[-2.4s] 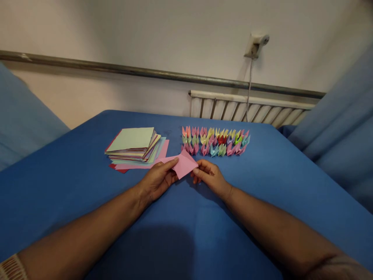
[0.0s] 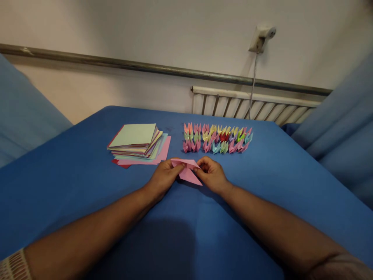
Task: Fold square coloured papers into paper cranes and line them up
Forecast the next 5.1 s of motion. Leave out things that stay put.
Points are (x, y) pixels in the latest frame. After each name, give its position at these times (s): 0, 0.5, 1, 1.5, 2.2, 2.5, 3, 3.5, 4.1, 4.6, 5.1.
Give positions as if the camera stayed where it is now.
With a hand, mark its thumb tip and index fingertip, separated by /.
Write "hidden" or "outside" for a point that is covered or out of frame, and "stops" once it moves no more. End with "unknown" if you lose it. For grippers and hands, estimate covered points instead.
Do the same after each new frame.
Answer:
pink folded origami paper: (188, 171) (190, 175) (187, 176) (185, 169) (191, 173) (192, 175) (186, 176) (186, 176) (194, 174) (198, 173) (198, 172)
left hand: (189, 165)/(191, 166) (190, 164)/(191, 170) (190, 164)/(188, 167) (193, 169)/(188, 161) (187, 177)/(192, 168) (186, 177)/(192, 172) (176, 181)/(177, 178) (179, 168)/(180, 166) (189, 177)/(194, 173) (197, 176)/(195, 174) (195, 173)/(192, 175)
right hand: (191, 168)/(196, 168) (194, 166)/(199, 169) (191, 170)/(197, 173) (189, 170)/(195, 174) (198, 173)/(203, 175) (199, 174)/(195, 169) (199, 176)/(196, 176) (199, 176)/(196, 175) (207, 171)/(206, 169) (209, 171)/(205, 169) (211, 183)/(200, 176)

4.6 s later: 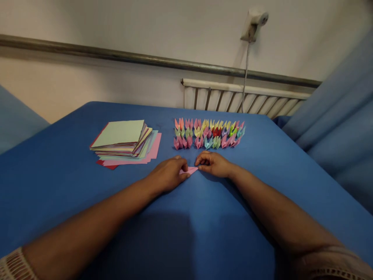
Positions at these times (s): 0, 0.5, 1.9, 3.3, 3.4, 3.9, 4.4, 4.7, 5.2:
right hand: (200, 169)/(197, 167) (203, 180)/(191, 175) (203, 181)/(196, 171) (199, 182)/(196, 165) (196, 185)/(193, 166) (200, 180)/(198, 165) (200, 181)/(199, 169) (201, 182)/(196, 170) (200, 182)/(195, 171)

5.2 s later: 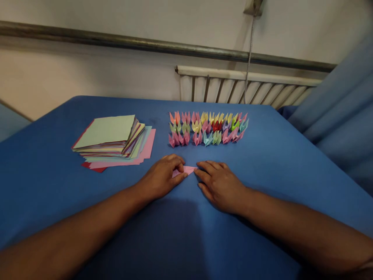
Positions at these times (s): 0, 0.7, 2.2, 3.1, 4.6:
pink folded origami paper: (186, 170) (188, 172) (176, 178) stops
left hand: (187, 174)/(183, 173) (187, 175)/(193, 172) (173, 188)/(179, 184) (170, 180)/(170, 180) (175, 174)/(175, 162)
right hand: (200, 184)/(193, 171) (200, 184)/(193, 166) (182, 187)/(176, 179) (185, 178)/(183, 178) (181, 187)/(175, 180)

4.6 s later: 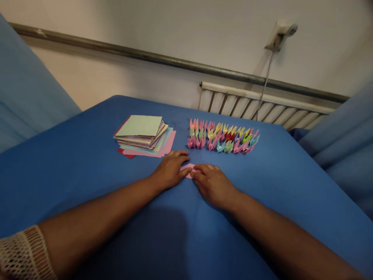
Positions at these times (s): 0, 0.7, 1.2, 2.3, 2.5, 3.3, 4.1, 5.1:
left hand: (190, 169)/(190, 160) (187, 169)/(189, 165) (188, 169)/(191, 169) (194, 175)/(192, 174) (191, 170)/(190, 173) (191, 168)/(188, 165) (194, 170)/(190, 170) (191, 174)/(194, 170)
right hand: (195, 180)/(189, 174) (195, 180)/(189, 175) (196, 181)/(190, 175) (198, 172)/(194, 171) (198, 169)/(196, 170) (198, 169)/(198, 169) (197, 172)/(196, 160) (199, 173)/(200, 173)

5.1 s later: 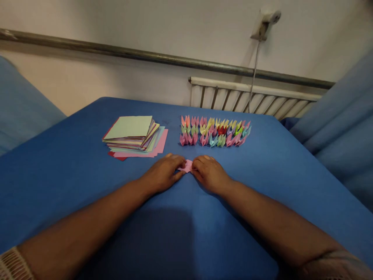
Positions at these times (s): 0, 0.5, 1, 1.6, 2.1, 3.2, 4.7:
right hand: (192, 171)/(193, 171) (193, 170)/(192, 170) (192, 175)/(190, 175) (194, 175)/(190, 174) (195, 172)/(189, 168) (190, 178)/(184, 171) (193, 177)/(185, 170)

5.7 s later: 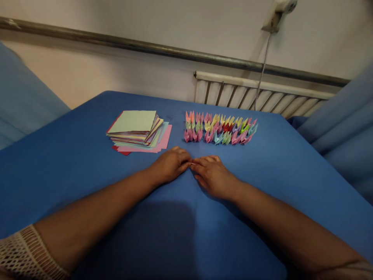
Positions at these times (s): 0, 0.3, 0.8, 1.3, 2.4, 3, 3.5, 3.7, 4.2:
pink folded origami paper: (191, 164) (193, 162) (189, 163) (191, 163) (201, 151) (201, 156) (200, 157) stops
left hand: (192, 165)/(191, 166) (190, 160)/(189, 163) (190, 161)/(190, 160) (192, 163)/(192, 159) (205, 153)/(198, 151) (200, 152)/(196, 156) (203, 154)/(198, 154) stops
right hand: (196, 176)/(188, 167) (195, 175)/(189, 167) (194, 173)/(190, 169) (195, 169)/(194, 169) (200, 151)/(203, 155) (203, 151)/(205, 159) (201, 154)/(204, 159) (201, 155)/(203, 160) (203, 151)/(204, 160)

